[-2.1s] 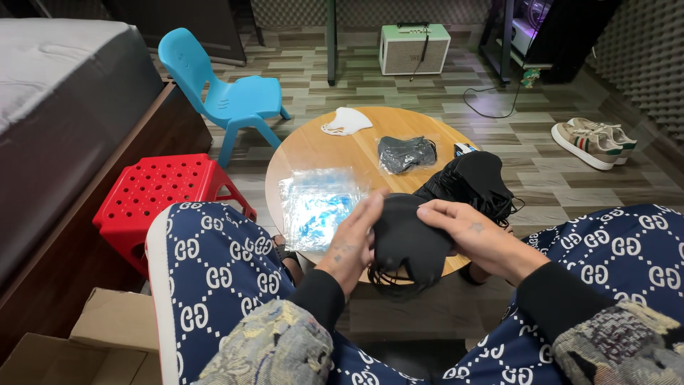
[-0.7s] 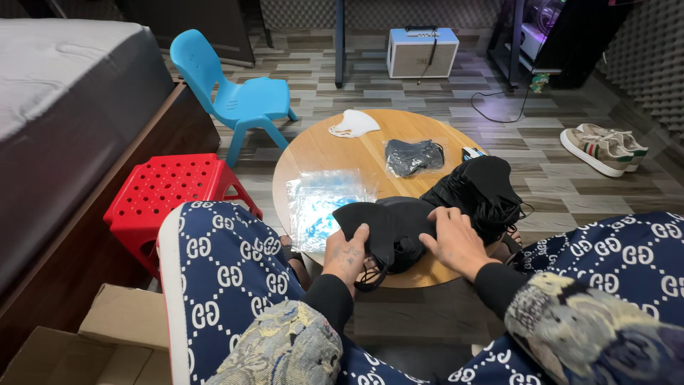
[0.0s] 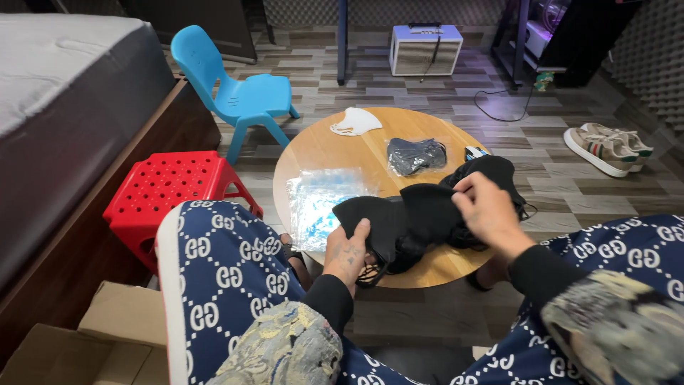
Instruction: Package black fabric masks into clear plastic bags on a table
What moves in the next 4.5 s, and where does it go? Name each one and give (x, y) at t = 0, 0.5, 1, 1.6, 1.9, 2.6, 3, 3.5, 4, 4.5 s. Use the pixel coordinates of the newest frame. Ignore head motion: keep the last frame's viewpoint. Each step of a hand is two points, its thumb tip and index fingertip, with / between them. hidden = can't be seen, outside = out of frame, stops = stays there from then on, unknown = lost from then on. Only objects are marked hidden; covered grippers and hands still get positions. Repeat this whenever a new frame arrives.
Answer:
stack of black fabric masks: (371, 226) (394, 230) (403, 226) (389, 220) (389, 220) (389, 220) (389, 221) (385, 219) (369, 219) (375, 220)
black fabric mask: (431, 211) (404, 229) hidden hidden hidden hidden hidden hidden hidden hidden
left hand: (366, 214)/(360, 222) (401, 215)/(393, 217) (394, 210)/(390, 215) (374, 208)/(381, 214) (375, 210)/(382, 217) (374, 211)/(382, 217) (375, 212)/(382, 217) (368, 209)/(374, 211) (357, 203)/(354, 214) (357, 209)/(363, 211)
right hand: (457, 197)/(459, 190) (428, 215)/(431, 210) (441, 185)/(440, 183) (475, 155)/(470, 140) (478, 160)/(465, 145) (482, 158)/(472, 146) (483, 157)/(473, 146) (481, 103)/(479, 98) (448, 176)/(443, 167) (494, 138)/(506, 126)

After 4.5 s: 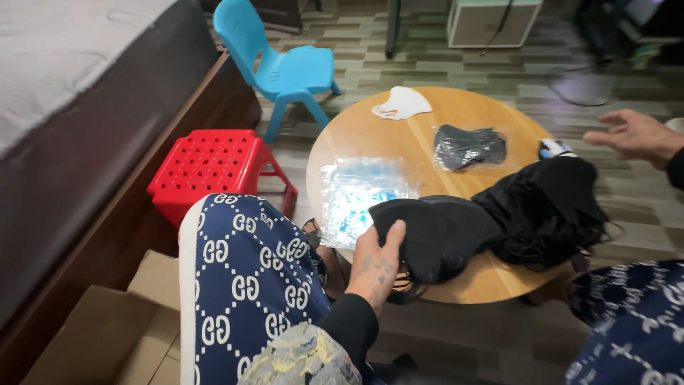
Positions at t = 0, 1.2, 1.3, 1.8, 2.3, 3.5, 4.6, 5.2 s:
stack of black fabric masks: (419, 235) (427, 236) (427, 236) (427, 236) (426, 235) (430, 251) (461, 265) (477, 274)
black fabric mask: (470, 217) (470, 217) (470, 217) (470, 217) (470, 217) (470, 217) (461, 250) hidden
left hand: (399, 221)/(405, 220) (410, 222)/(418, 223) (410, 223)/(419, 223) (410, 223)/(418, 224) (410, 222)/(416, 223) (425, 237)/(413, 236) (476, 247)/(463, 247) (469, 243)/(455, 224)
right hand: (582, 136)/(601, 121) (560, 165)/(535, 144) (560, 165)/(535, 144) (556, 165)/(535, 144) (582, 112)/(587, 95) (487, 241)/(503, 219) (493, 252)/(501, 246) (496, 240)/(482, 242)

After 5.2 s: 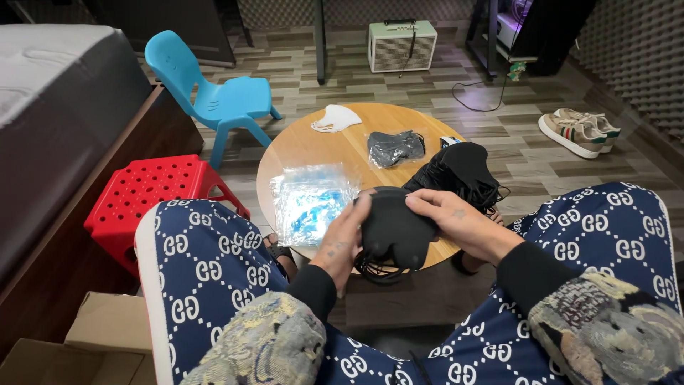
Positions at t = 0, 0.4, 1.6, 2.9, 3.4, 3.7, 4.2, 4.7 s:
stack of black fabric masks: (397, 227) (394, 227) (355, 222) (380, 223) (389, 224) stops
black fabric mask: hidden hidden (399, 213) (390, 224) (394, 224) hidden hidden hidden
left hand: (378, 193)/(375, 192) (359, 192)/(371, 188) (351, 215)/(346, 221) (384, 210)/(375, 214) (383, 186)/(384, 210) (383, 170)/(382, 201) (377, 188)/(370, 192) (357, 187)/(370, 185)
right hand: (408, 201)/(401, 208) (406, 202)/(396, 213) (410, 232)/(415, 218) (416, 209)/(413, 204) (410, 208)/(417, 205) (410, 207)/(415, 194) (409, 194)/(401, 206) (406, 195)/(395, 210)

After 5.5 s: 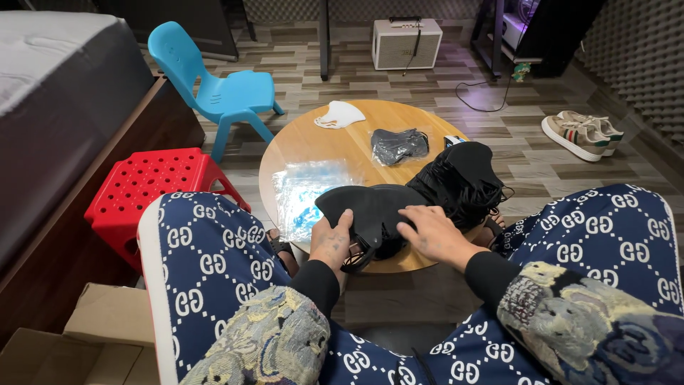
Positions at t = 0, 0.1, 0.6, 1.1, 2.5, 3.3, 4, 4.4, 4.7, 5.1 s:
stack of black fabric masks: (354, 214) (356, 215) (362, 218) (364, 217) (394, 224) (400, 221) (364, 224) stops
black fabric mask: (395, 204) (395, 204) (395, 204) (405, 207) (405, 225) hidden hidden hidden hidden hidden
left hand: (349, 208)/(342, 214) (348, 209)/(342, 216) (356, 207)/(347, 214) (367, 209)/(356, 218) (395, 205)/(393, 216) (368, 189)/(380, 184) (364, 212)/(359, 222) (355, 209)/(348, 216) stops
right hand: (401, 223)/(400, 211) (401, 229)/(401, 215) (415, 223)/(420, 219) (428, 202)/(431, 195) (410, 201)/(410, 203) (414, 201)/(399, 211) (410, 199)/(405, 209) (406, 227)/(401, 211) (410, 235)/(403, 223) (420, 226)/(436, 211)

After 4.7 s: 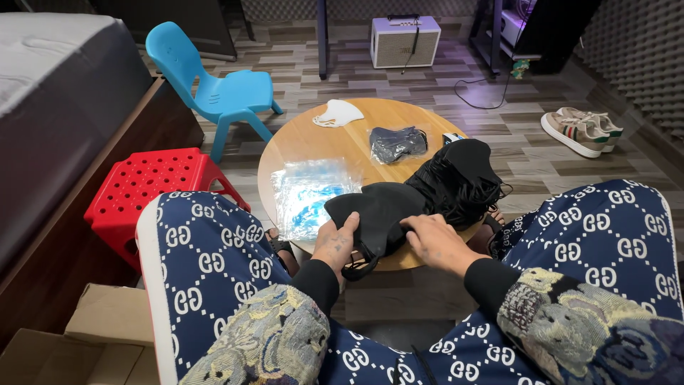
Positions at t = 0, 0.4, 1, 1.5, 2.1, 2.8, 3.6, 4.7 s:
stack of black fabric masks: (362, 221) (364, 222) (365, 212) (379, 213) (390, 215) (399, 219) (398, 215) (405, 220)
black fabric mask: (395, 200) (395, 200) (434, 182) (390, 215) (396, 211) hidden hidden hidden
left hand: (357, 209)/(347, 216) (357, 211)/(347, 217) (367, 198)/(359, 207) (382, 200)/(375, 212) (379, 180)/(387, 206) (378, 182)/(382, 193) (378, 211)/(368, 203) (298, 229)/(292, 233)
right hand: (409, 233)/(402, 221) (419, 224)/(435, 209) (464, 180)/(461, 175) (415, 202)/(409, 197) (417, 201)/(413, 197) (414, 193)/(409, 209) (408, 194)/(405, 198) (406, 217)/(410, 215)

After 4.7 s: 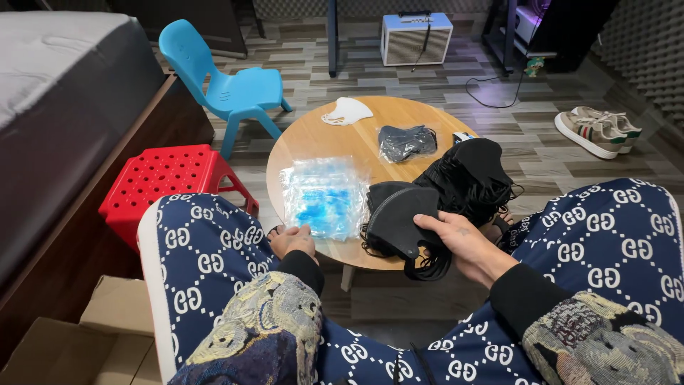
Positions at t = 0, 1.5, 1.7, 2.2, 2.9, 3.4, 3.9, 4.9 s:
stack of black fabric masks: (407, 220) (376, 212) (371, 202) (406, 201) (438, 187) (422, 198) (402, 218) (389, 217)
clear plastic bag: (324, 209) (324, 222) (327, 227) (344, 215) (370, 231) (376, 227) (389, 227) (395, 216)
left hand: (303, 228)/(297, 231) (306, 202)/(317, 209) (285, 203)/(319, 220) (290, 176)/(337, 190) (373, 222)/(365, 216) (385, 226)/(380, 213) (399, 215)/(392, 196) (385, 197)/(375, 195)
right hand: (409, 218)/(413, 215) (380, 201)/(385, 208) (374, 189)/(383, 193) (408, 195)/(412, 192) (433, 189)/(431, 172) (419, 203)/(409, 190) (411, 214)/(405, 212) (416, 203)/(418, 206)

